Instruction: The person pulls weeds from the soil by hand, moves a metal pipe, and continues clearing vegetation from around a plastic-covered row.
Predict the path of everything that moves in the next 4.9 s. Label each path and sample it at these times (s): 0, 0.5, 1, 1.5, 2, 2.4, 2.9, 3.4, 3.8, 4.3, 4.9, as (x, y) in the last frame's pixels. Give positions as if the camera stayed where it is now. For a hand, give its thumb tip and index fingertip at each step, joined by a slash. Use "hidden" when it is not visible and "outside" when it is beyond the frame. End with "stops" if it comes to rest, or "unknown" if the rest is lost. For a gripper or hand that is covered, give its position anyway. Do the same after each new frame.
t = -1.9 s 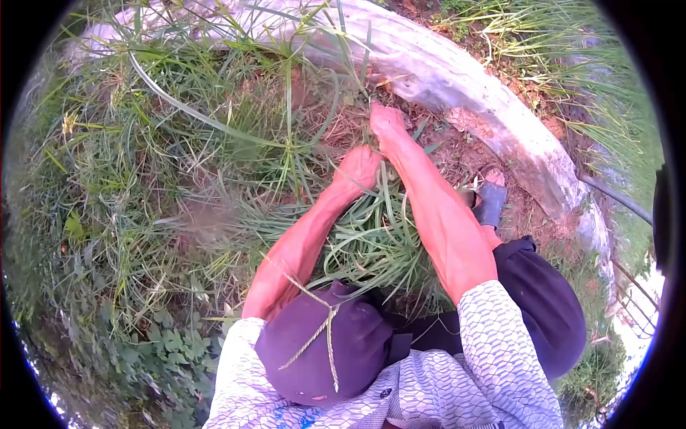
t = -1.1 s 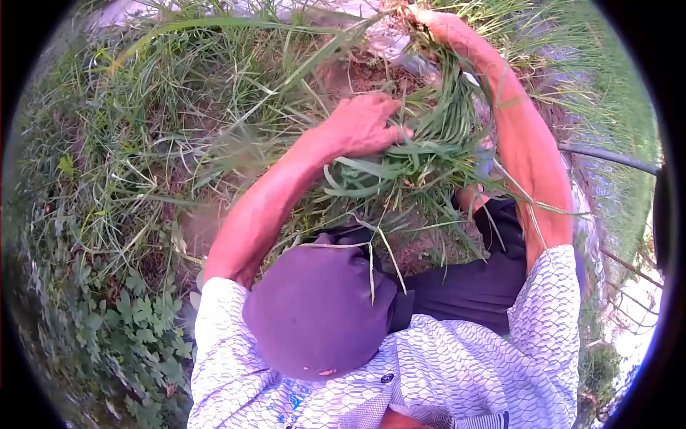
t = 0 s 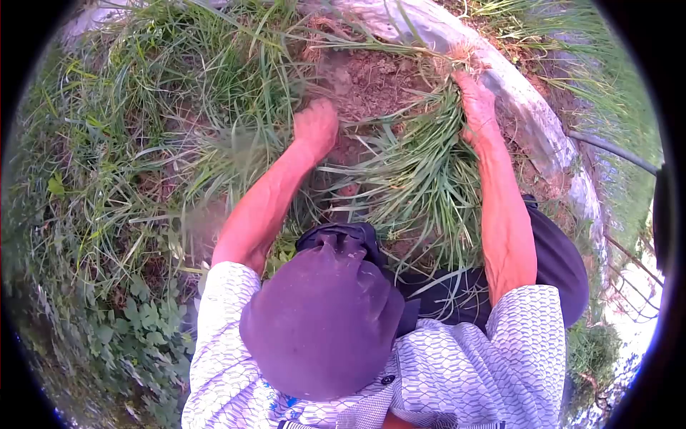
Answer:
bundle of long grass with roots: (434, 150) (413, 177) (410, 180) (409, 181) (410, 174) (407, 178) (408, 170) hidden hidden hidden hidden
clump of broad-bladed grass: (273, 86) (280, 130) (315, 164) (313, 169) (313, 169) (313, 169) (313, 169) (313, 169) (313, 169) hidden hidden
bunch of tall weeds with brown roots: hidden (242, 54) (242, 54) (232, 38) (204, 18) (248, 59) (214, 57) (168, 34) (187, 61) (222, 244) (223, 189)
left hand: (328, 121)/(327, 110) (329, 129)/(324, 122) (338, 109)/(336, 96) (289, 37)/(282, 33) (247, 12)/(242, 6) (268, 41)/(266, 42) (236, 42)/(234, 43) (182, 14)/outside (210, 45)/(205, 51) (232, 229)/(230, 220) (257, 192)/(235, 159)
right hand: (453, 76)/(445, 81) (422, 111)/(422, 113) (418, 112)/(417, 113) (416, 113)/(418, 112) (416, 110)/(418, 113) (416, 113)/(414, 113) (405, 108)/(410, 104) (315, 48)/(312, 35) (316, 48)/(311, 36) (319, 74)/(323, 56) (264, 189)/(255, 177)

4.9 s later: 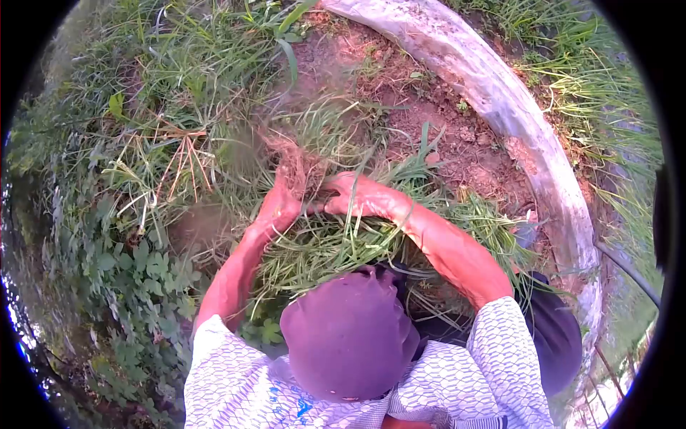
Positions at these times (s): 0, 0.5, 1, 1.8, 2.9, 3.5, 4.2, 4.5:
bunch of tall weeds with brown roots: (287, 188) (272, 268) (262, 267) (271, 205) hidden hidden hidden hidden
tuft of green grass: hidden (285, 98) (320, 86) (333, 82) (332, 112) (347, 136) (362, 182) (366, 184)
left hand: (320, 205)/(310, 167) (279, 265)/(277, 255) (264, 258)/(254, 250) (271, 201)/(269, 207) (353, 156)/(341, 151) (365, 138)/(351, 127) (343, 170)/(338, 173) (349, 172)/(343, 146)
right hand: (328, 206)/(322, 191) (337, 102)/(316, 85) (330, 96)/(329, 92) (330, 94)/(331, 97) (348, 122)/(353, 115) (355, 156)/(357, 151) (410, 225)/(413, 181) (404, 185)/(404, 168)

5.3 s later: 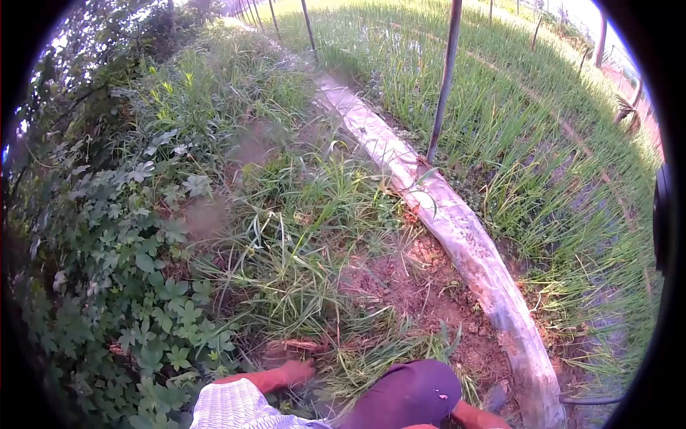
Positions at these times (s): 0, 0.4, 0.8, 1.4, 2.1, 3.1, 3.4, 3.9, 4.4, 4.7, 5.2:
handful of small leafy weeds: hidden hidden hidden hidden (552, 331) (549, 343) (554, 353) (552, 345) (553, 334) (548, 319) (559, 339)
left hand: (301, 382)/(308, 374) (343, 360)/(347, 350) (338, 363)/(346, 353) (334, 348)/(337, 340) (510, 258)/(503, 251) (496, 239)/(491, 234) (492, 257)/(488, 252) (495, 259)/(489, 255) stops
right hand: (440, 399)/(445, 381) (483, 373)/(481, 364) (570, 384)/(572, 381) (552, 365)/(550, 368) (558, 336)/(556, 336) (550, 344)/(551, 341) (560, 347)/(559, 349) (554, 341)/(555, 342) (551, 330)/(550, 332) (549, 319)/(548, 320) (557, 335)/(556, 335)

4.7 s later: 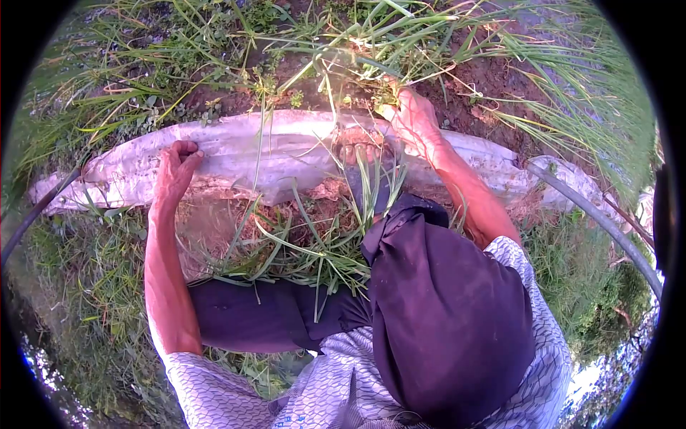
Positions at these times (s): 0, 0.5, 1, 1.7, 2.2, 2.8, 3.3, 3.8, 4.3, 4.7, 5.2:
handful of small leafy weeds: (388, 94) (450, 98) (402, 80) (381, 60) (461, 86) (446, 61) (434, 54) (429, 47) (441, 26) (454, 30) (424, 20)
right hand: (388, 100)/(389, 97) (437, 99)/(438, 93) (397, 85)/(396, 73) (383, 58)/(380, 43) (446, 88)/(446, 78) (437, 71)/(433, 58) (431, 53)/(428, 43) (423, 39)/(423, 39) (430, 28)/(437, 10) (439, 25)/(443, 20) (419, 22)/(416, 11)

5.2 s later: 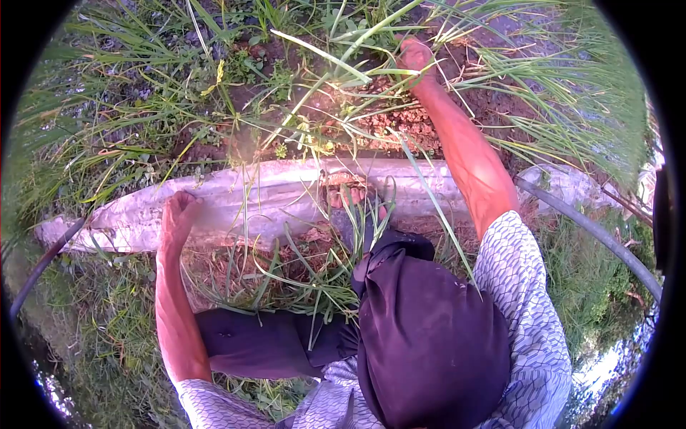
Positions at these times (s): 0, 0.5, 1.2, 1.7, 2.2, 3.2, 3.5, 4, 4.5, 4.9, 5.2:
handful of small leafy weeds: (399, 48) (486, 251) hidden hidden hidden hidden hidden hidden hidden hidden hidden
right hand: (394, 51)/(390, 39) (471, 240)/(473, 236) (406, 99)/(401, 97) (400, 98)/(399, 94) (413, 105)/(417, 105) (395, 132)/(391, 122) (402, 138)/(402, 132) (377, 148)/(381, 150) (361, 124)/(359, 120) (366, 99)/(358, 98) (350, 102)/(340, 98)

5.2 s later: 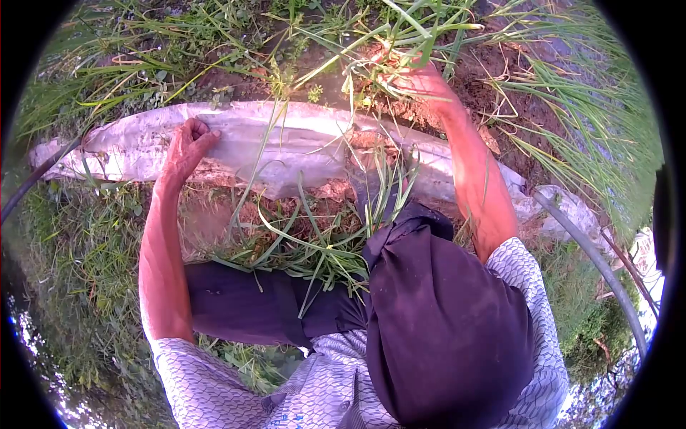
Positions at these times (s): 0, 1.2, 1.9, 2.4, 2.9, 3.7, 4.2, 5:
sedge weed with yellowish seed heads: (284, 77) (306, 97) (293, 72) (287, 62) (266, 82) hidden hidden hidden
right hand: (408, 62)/(397, 56) (336, 100)/(337, 93) (319, 77)/(320, 77) (310, 68)/(302, 65) (289, 75)/(291, 76) (296, 33)/(305, 39) (170, 163)/(168, 151) (409, 52)/(405, 48)

